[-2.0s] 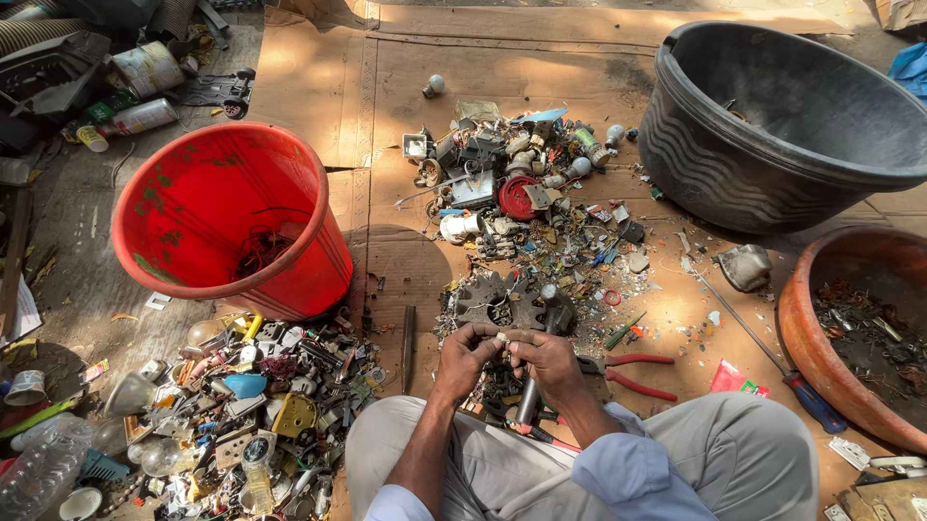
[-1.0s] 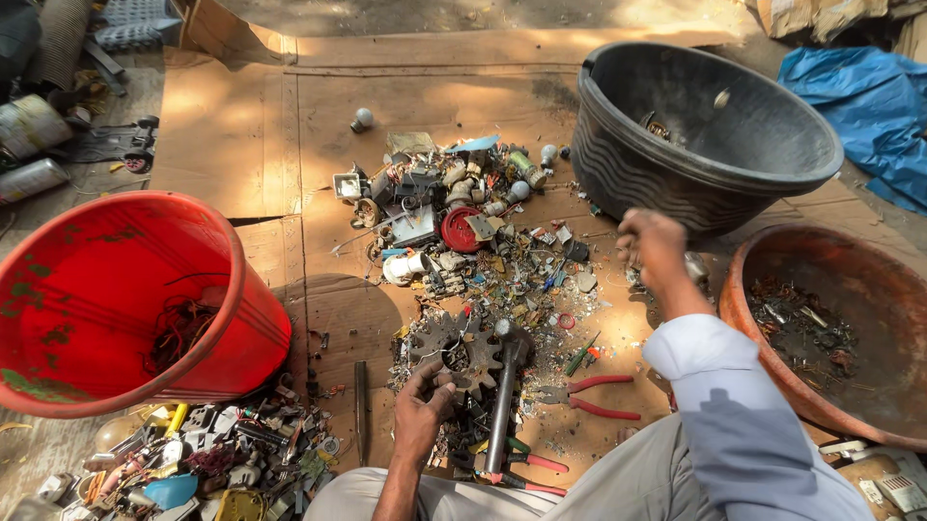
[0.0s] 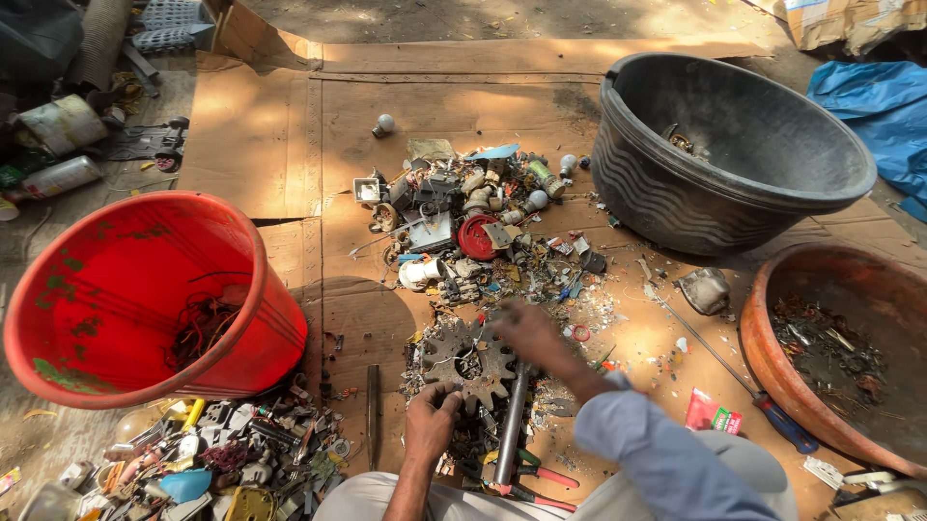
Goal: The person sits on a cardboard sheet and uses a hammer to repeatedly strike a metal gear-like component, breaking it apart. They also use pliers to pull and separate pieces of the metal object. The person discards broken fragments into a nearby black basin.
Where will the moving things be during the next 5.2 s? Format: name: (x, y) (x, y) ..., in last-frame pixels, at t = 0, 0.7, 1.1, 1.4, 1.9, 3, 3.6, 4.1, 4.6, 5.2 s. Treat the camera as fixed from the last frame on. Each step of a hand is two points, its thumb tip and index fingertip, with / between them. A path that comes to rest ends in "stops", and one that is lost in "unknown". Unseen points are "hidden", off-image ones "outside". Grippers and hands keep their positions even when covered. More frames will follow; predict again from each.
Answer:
metal hammer: (517, 402) (517, 402) (517, 402) (517, 402) (517, 402) (517, 402) (517, 402) (517, 402) (527, 404) (541, 395)
beige scrap piece: (497, 317) (403, 441) hidden hidden hidden hidden hidden hidden hidden hidden
small white electrical part: hidden hidden hidden hidden hidden (485, 399) (478, 399) (476, 399) (460, 382) hidden
left hand: (457, 394)/(454, 388) (464, 383)/(465, 380) (484, 415)/(482, 410) (465, 401)/(464, 400) (468, 385)/(471, 386) (473, 404)/(479, 393) (468, 398)/(475, 387) (466, 396)/(474, 385) (461, 388)/(454, 376) (436, 402)/(437, 397)
right hand: (494, 327)/(496, 315) (389, 450)/(383, 415) (442, 353)/(440, 326) (603, 322)/(607, 312) (556, 301)/(550, 294) (499, 395)/(485, 388) (490, 402)/(482, 390) (485, 405)/(477, 398) (520, 412)/(540, 395) (531, 392)/(531, 392)

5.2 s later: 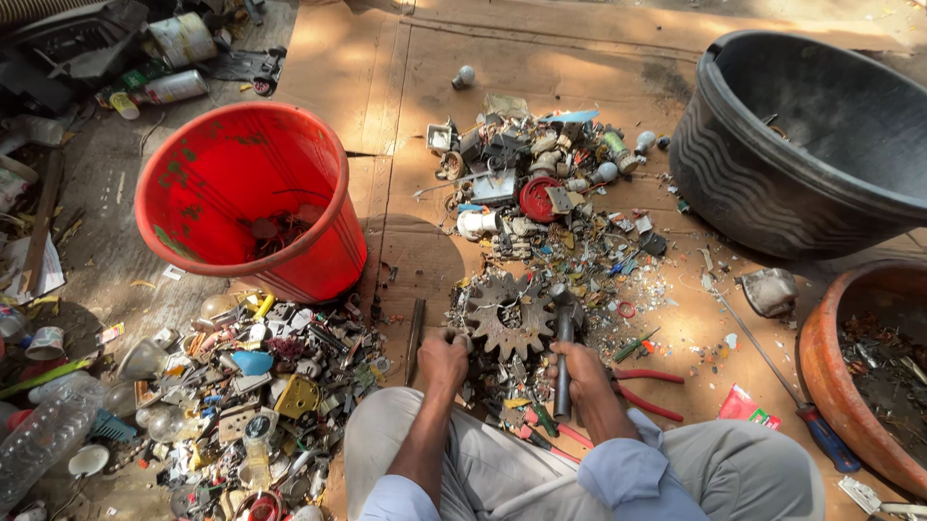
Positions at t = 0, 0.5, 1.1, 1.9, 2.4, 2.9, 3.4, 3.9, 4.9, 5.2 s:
metal hammer: (563, 347) (595, 335) (523, 359) (520, 363) (529, 360) (536, 369) (536, 365) (533, 362) (527, 352) (555, 349)
left hand: (464, 336)/(465, 332) (494, 368)/(489, 373) (473, 335)/(477, 339) (477, 341)/(475, 342) (476, 339)/(473, 340) (419, 296)/(419, 289) (407, 297)/(405, 295) (448, 275)/(453, 279) (408, 316)/(411, 313) (404, 300)/(414, 302)
right hand: (553, 343)/(553, 344) (583, 354)/(582, 349) (521, 373)/(530, 341) (517, 376)/(526, 344) (522, 371)/(530, 338) (524, 377)/(531, 354) (523, 372)/(526, 356) (523, 370)/(532, 347) (516, 361)/(525, 338) (520, 355)/(526, 341)

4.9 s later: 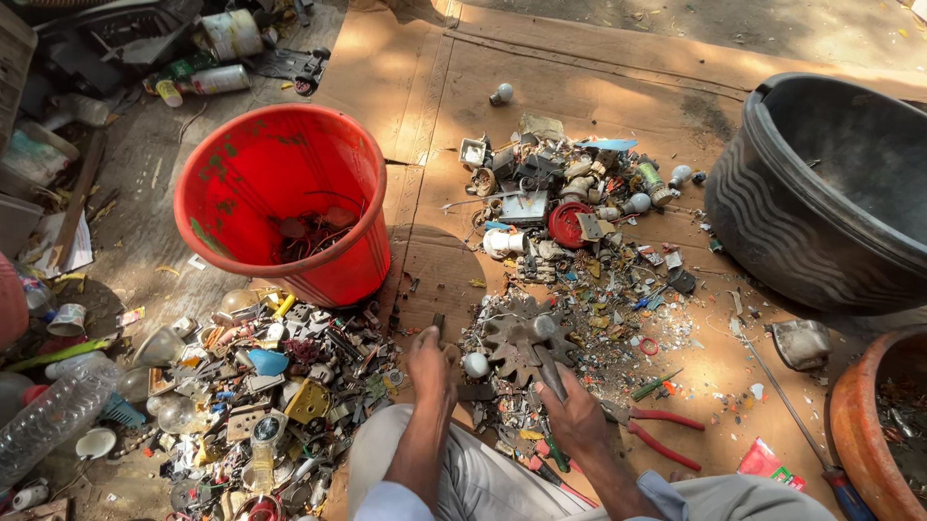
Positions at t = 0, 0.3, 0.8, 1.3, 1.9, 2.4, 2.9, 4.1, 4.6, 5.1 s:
metal hammer: (552, 376) (582, 378) (560, 364) (551, 373) (562, 373) (559, 380) (558, 389) (553, 378) stops
left hand: (434, 327)/(437, 324) (432, 310)/(441, 313) (433, 307)/(445, 314) (440, 314)/(449, 323) (486, 331)/(487, 326) (503, 343)/(505, 334) stops

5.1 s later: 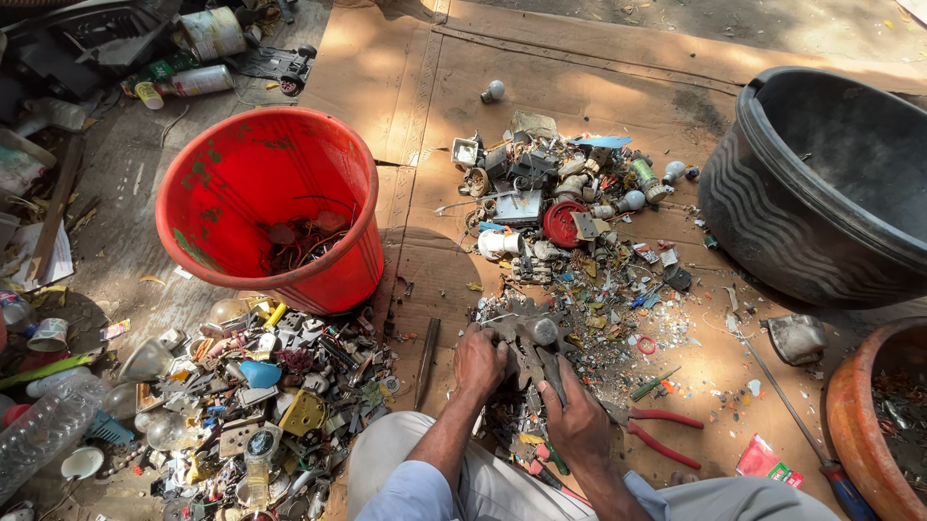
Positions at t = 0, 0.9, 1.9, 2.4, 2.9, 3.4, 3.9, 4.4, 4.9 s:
metal hammer: (552, 376) (546, 387) (553, 406) (544, 390) stops
left hand: (505, 347)/(499, 342) (499, 340)/(500, 338) (525, 360)/(563, 368) (455, 341)/(456, 335) (499, 338)/(498, 338) (466, 326)/(455, 321) (574, 251)/(566, 258) (592, 258)/(591, 268) (507, 362)/(498, 347)
right hand: (544, 385)/(563, 359) (536, 395)/(558, 370) (569, 381)/(541, 377) (792, 377)/(741, 349) (663, 365)/(645, 354) (722, 374)/(712, 352) (631, 378)/(623, 362) (631, 372)/(622, 360) (633, 377)/(633, 383)

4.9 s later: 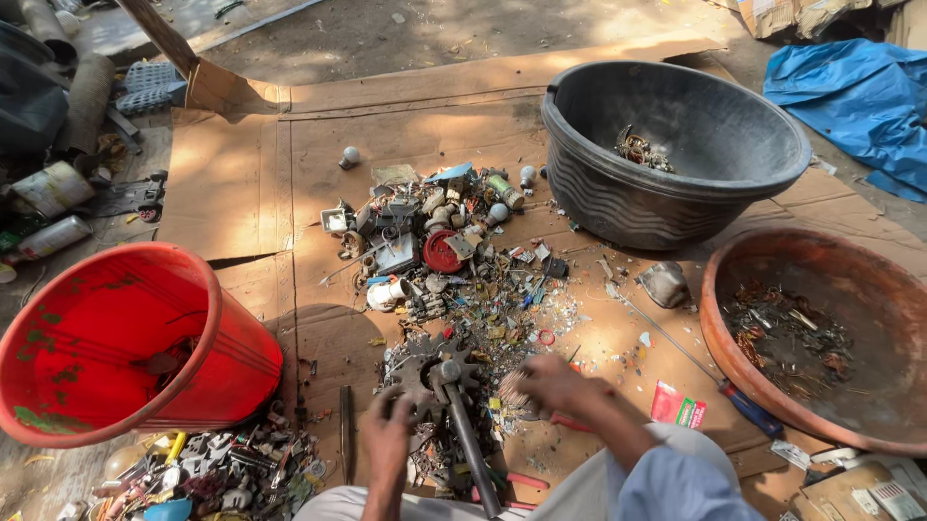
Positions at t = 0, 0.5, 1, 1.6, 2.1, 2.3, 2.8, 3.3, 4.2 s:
metal hammer: (462, 426) (462, 426) (462, 426) (462, 426) (462, 426) (462, 426) (462, 426) (468, 421) (442, 421)
thin metal wire piece: (416, 394) (403, 357) (407, 355) (402, 355) (403, 356) (400, 363) (424, 367) (414, 369) (397, 372)
left hand: (409, 405)/(403, 393) (391, 368)/(384, 362) (391, 367)/(388, 363) (387, 366)/(385, 363) (386, 365)/(385, 361) (385, 366)/(384, 363) (422, 381)/(423, 365) (395, 392)/(396, 385) (408, 408)/(406, 399)
right hand: (522, 379)/(526, 384) (525, 307)/(524, 296) (483, 308)/(479, 281) (506, 306)/(501, 294) (522, 303)/(515, 294) (528, 307)/(523, 297) (495, 345)/(493, 334) (469, 402)/(480, 391) (433, 432)/(447, 419)

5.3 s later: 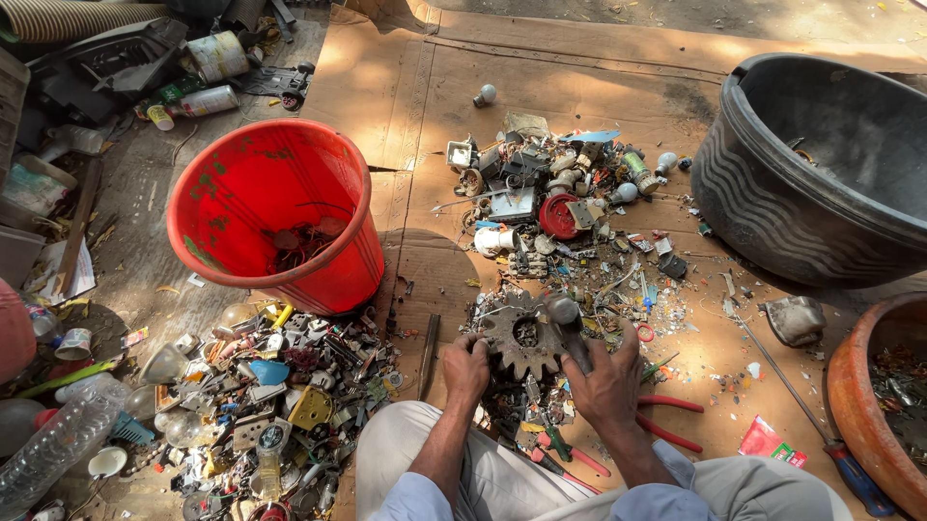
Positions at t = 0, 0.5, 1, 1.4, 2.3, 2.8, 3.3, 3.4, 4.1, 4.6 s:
metal hammer: (577, 350) (536, 367) (545, 366) (534, 371) (530, 373) (525, 368) (529, 362) (544, 368) (590, 350) (562, 350)
right hand: (566, 362)/(586, 349) (530, 376)/(544, 372) (532, 373)/(541, 368) (524, 378)/(536, 379) (530, 372)/(542, 369) (530, 374)/(542, 366) (529, 367)/(542, 361) (534, 364)/(552, 356) (558, 353)/(559, 351) (542, 358)/(549, 344)

